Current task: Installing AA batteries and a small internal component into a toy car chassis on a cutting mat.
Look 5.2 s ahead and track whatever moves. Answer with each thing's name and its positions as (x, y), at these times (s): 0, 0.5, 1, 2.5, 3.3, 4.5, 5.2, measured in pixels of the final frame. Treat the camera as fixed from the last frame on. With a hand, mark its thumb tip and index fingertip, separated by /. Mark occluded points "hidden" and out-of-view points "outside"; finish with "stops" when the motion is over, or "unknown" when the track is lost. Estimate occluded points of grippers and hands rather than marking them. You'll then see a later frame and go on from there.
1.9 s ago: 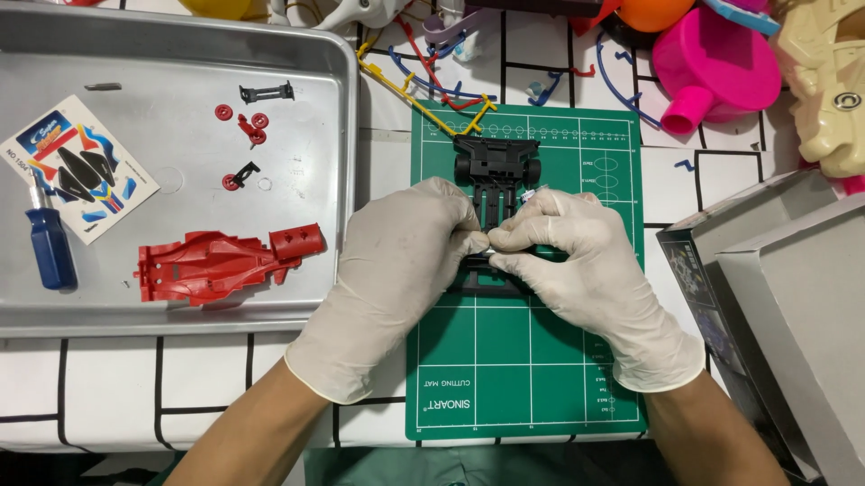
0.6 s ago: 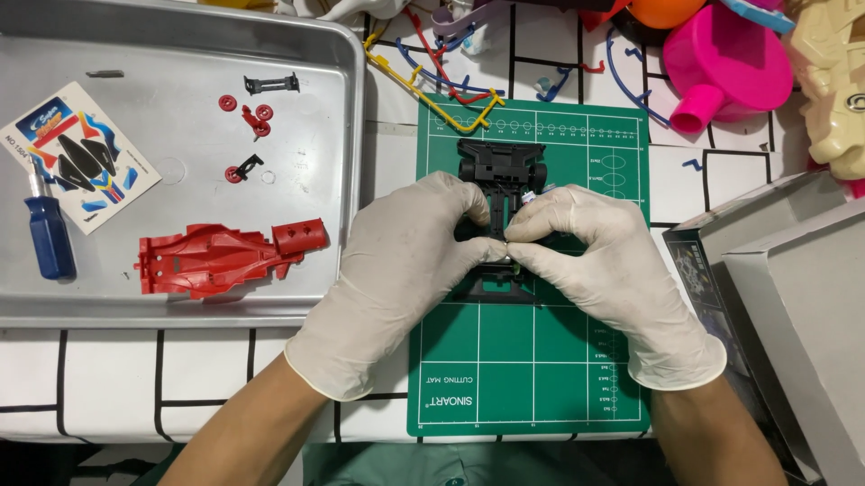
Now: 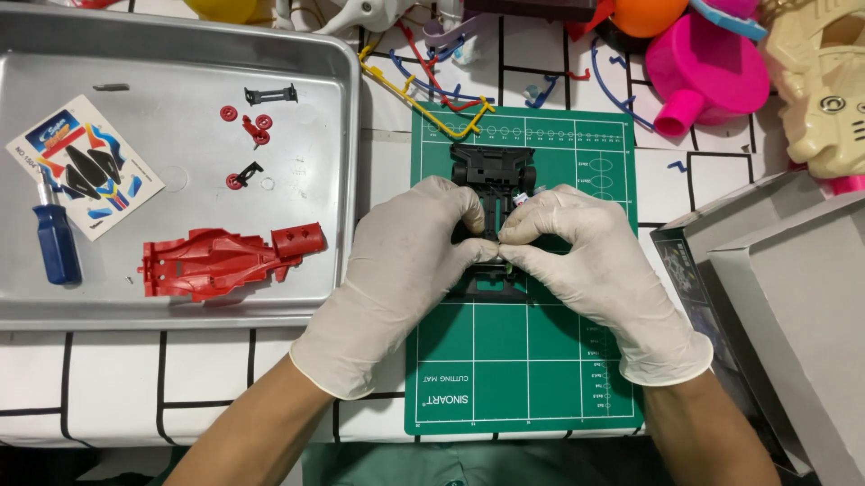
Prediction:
black toy car chassis: (492, 221) (491, 220) (516, 220) (521, 177) (503, 186) (523, 216) (523, 215)
blue and white AA battery: (522, 201) (522, 201) (522, 201) (522, 201) (522, 201) (579, 209) (554, 224)
small silver and blue motor: (495, 258) (491, 254) (506, 258) (518, 223) (509, 226) (518, 258) (525, 256)
left hand: (495, 253)/(471, 233) (499, 254)/(468, 189) (508, 258)/(485, 152) (530, 223)/(527, 175) (522, 224)/(504, 167) (490, 235)/(519, 202) (519, 258)/(535, 203)
right hand: (495, 253)/(505, 249) (530, 241)/(536, 229) (549, 232)/(547, 223) (548, 222)/(563, 164) (546, 218)/(531, 178) (581, 208)/(597, 165) (551, 257)/(554, 198)

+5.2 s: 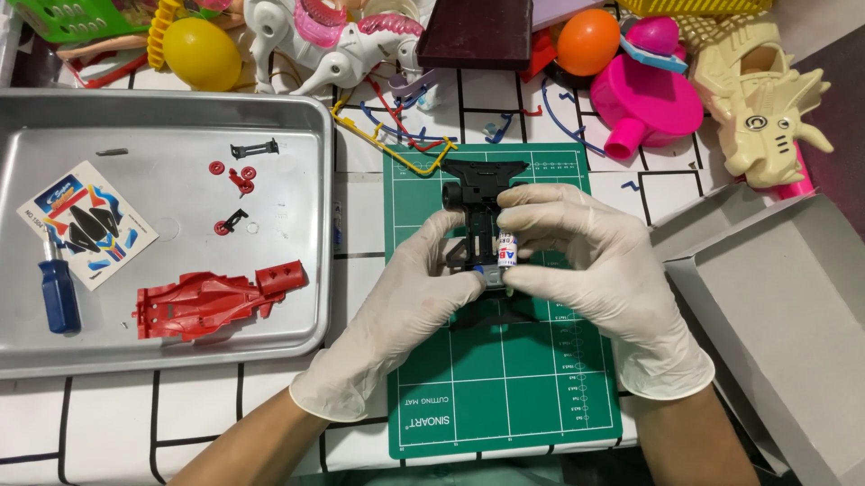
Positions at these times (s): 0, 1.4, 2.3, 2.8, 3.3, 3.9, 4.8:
black toy car chassis: (482, 240) (481, 230) (473, 230) (479, 236) (480, 248) (484, 267) (482, 285)
blue and white AA battery: (507, 246) (530, 222) (495, 217) (523, 214) (551, 208) (555, 224) (561, 248)
small silver and blue motor: (488, 277) (485, 269) (486, 266) (486, 273) (484, 285) (494, 315) (471, 318)
left hand: (480, 279)/(495, 229) (496, 267)/(489, 215) (488, 272)/(483, 204) (455, 220)/(472, 199) (460, 231)/(475, 205) (497, 285)/(501, 234) (477, 247)/(496, 218)
right hand: (507, 276)/(505, 223) (537, 227)/(542, 202) (491, 243)/(508, 221) (530, 223)/(535, 199) (573, 212)/(549, 163) (515, 237)/(506, 212) (506, 265)/(514, 226)

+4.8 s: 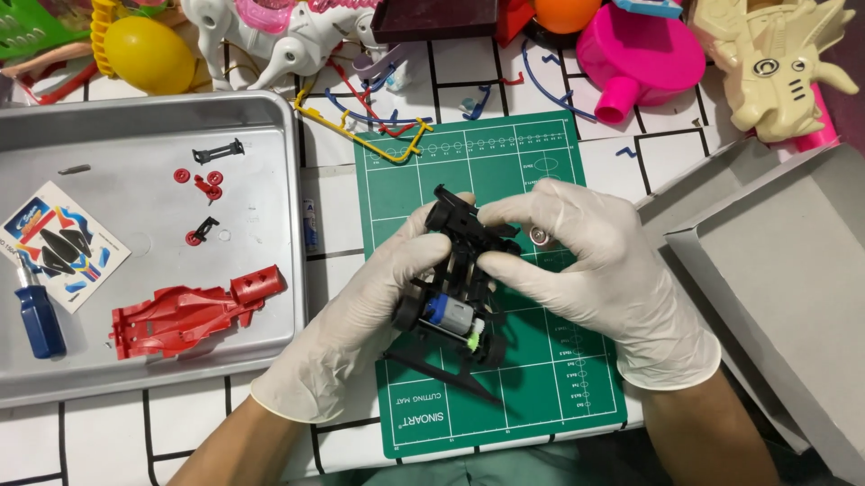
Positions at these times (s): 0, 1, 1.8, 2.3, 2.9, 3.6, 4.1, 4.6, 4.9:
black toy car chassis: (458, 281) (470, 282) (463, 243) (455, 241) (460, 245) stops
blue and white AA battery: (539, 235) (537, 219) (486, 224) (474, 230) (495, 222) (484, 233) (476, 240) stops
small silver and blue motor: (451, 316) (466, 318) (470, 283) (469, 277) (472, 283) stops
left hand: (447, 242)/(475, 204) (464, 255)/(470, 197) (447, 261)/(455, 190) (447, 255)/(456, 187) (450, 258)/(461, 194) (456, 267)/(469, 198) (457, 263)/(470, 204) (456, 263)/(469, 201) (467, 261)/(463, 200)
right hand: (482, 258)/(486, 216) (505, 250)/(491, 208) (495, 247)/(493, 230) (488, 266)/(468, 225) (505, 238)/(491, 182) (486, 239)/(484, 193) (478, 236)/(474, 202) (477, 228)/(475, 207) (478, 228)/(499, 223)

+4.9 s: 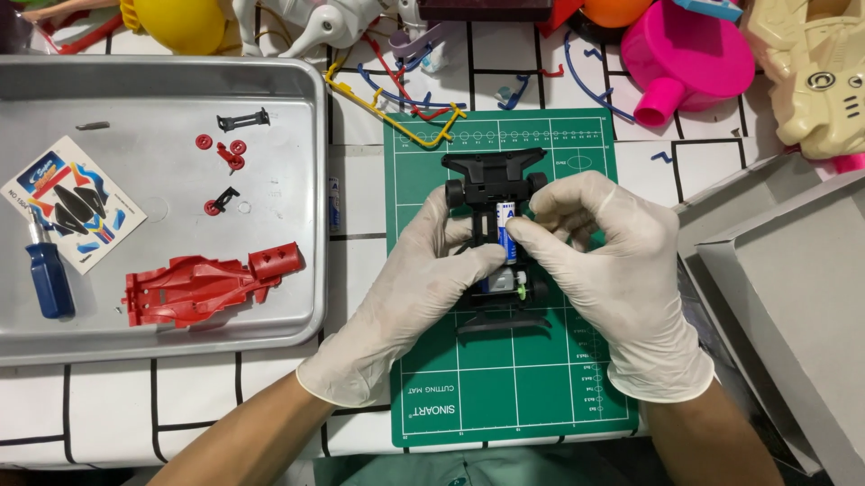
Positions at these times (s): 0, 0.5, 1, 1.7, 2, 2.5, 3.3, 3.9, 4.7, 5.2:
black toy car chassis: (493, 238) (399, 190) (231, 139) (386, 168) (485, 237) (499, 234) (492, 244) (496, 248) (499, 257) (495, 255)
blue and white AA battery: (506, 231) (408, 174) (234, 116) (397, 155) (497, 228) (510, 228) (507, 248) (507, 251) (512, 260) (508, 247)
blue and white AA battery: (334, 204) hidden hidden (491, 162) (586, 140) (568, 208) (495, 238) (492, 242) (500, 253) (501, 251)
small silver and blue motor: (499, 281) (410, 253) (270, 194) (397, 223) (481, 281) (497, 278) (495, 278) (495, 284) (503, 293) (503, 293)
left hand: (500, 254)/(497, 191) (426, 203)/(394, 137) (238, 131)/(225, 84) (331, 136)/(355, 85) (468, 210)/(505, 175) (476, 211)/(498, 174) (477, 217)/(499, 186) (479, 222)/(499, 196) (504, 270)/(515, 207) (483, 241)/(504, 195)
right hand: (513, 220)/(538, 217) (575, 164)/(575, 152) (355, 261)/(333, 196) (457, 191)/(460, 145) (605, 149)/(581, 109) (566, 207)/(578, 143) (496, 228)/(506, 207) (493, 221)/(484, 206) (497, 243)/(496, 226) (488, 241)/(495, 231)

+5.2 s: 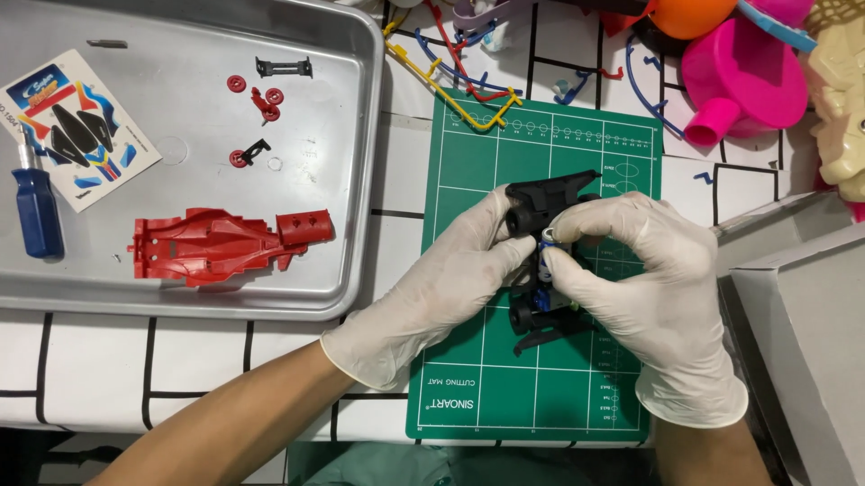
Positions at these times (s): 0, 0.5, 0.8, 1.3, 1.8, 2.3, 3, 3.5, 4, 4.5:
black toy car chassis: (543, 261) (541, 259) (540, 257) (539, 252) (540, 255) (540, 255) (541, 253) (538, 247) (535, 238) (535, 238)
blue and white AA battery: (562, 254) (559, 242) (557, 234) (554, 246) (555, 250) (554, 255) (556, 254) (551, 246) (548, 226) (547, 222)
blue and white AA battery: (546, 257) (546, 265) (548, 260) (539, 256) (538, 263) (538, 254) (542, 250) (537, 243) (531, 230) (533, 232)
small silver and blue motor: (547, 300) (540, 295) (539, 293) (531, 293) (523, 293) (525, 294) (537, 294) (539, 288) (538, 276) (540, 278)
left hand: (534, 244)/(561, 200) (533, 236)/(559, 196) (531, 229)/(556, 193) (523, 230)/(540, 200) (527, 230)/(536, 192) (524, 257)/(537, 201) (532, 252)/(535, 198) (530, 243)/(532, 189) (525, 236)/(522, 179) (527, 238)/(524, 179)
right hand: (548, 246)/(561, 237) (536, 252)/(551, 231) (548, 301)/(550, 242) (531, 287)/(540, 221) (532, 296)/(542, 230) (531, 290)/(549, 230) (551, 279)/(551, 225) (538, 270)/(546, 222) (534, 254)/(543, 223) (536, 259)/(545, 239)

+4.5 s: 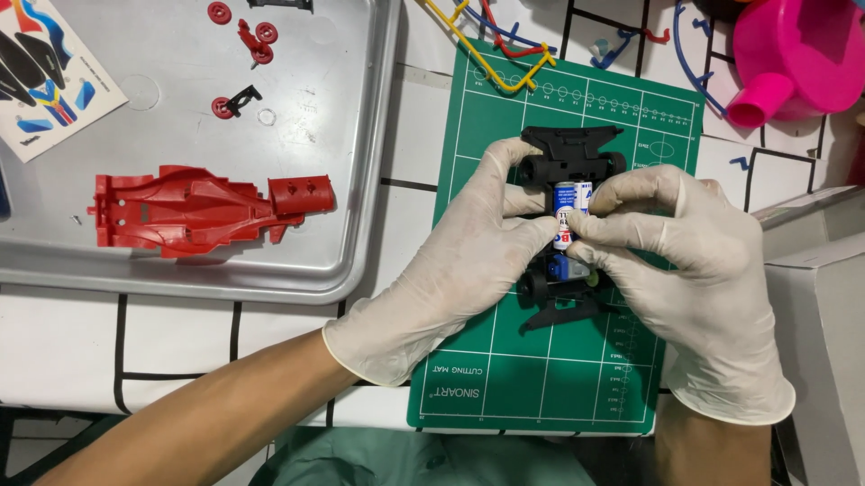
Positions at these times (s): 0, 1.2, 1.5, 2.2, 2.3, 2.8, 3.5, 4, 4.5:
black toy car chassis: (566, 223) (588, 243) (582, 246) (578, 256) (577, 255) (588, 262) (601, 265) (609, 280) (600, 273)
blue and white AA battery: (582, 205) (607, 242) (597, 244) (591, 253) (592, 252) (599, 263) (616, 265) (621, 279) (612, 274)
blue and white AA battery: (564, 216) (583, 243) (574, 244) (569, 253) (570, 251) (578, 257) (591, 262) (598, 274) (590, 269)
small silver and blue motor: (569, 267) (578, 293) (568, 297) (561, 305) (562, 304) (570, 316) (576, 320) (584, 332) (581, 329)
left hand: (560, 223)/(558, 154) (620, 269)/(586, 191) (600, 271)/(571, 190) (597, 280)/(574, 184) (600, 277)/(576, 184) (603, 286)/(588, 182) (611, 293)/(606, 183) (619, 306)/(615, 205) (625, 295)/(608, 214)
right hand: (563, 245)/(577, 224) (632, 219)/(655, 140) (632, 219)/(641, 145) (616, 227)/(619, 144) (612, 225)/(620, 140) (613, 231)/(658, 122) (642, 235)/(647, 135) (652, 251)/(651, 120) (637, 253)/(647, 127)

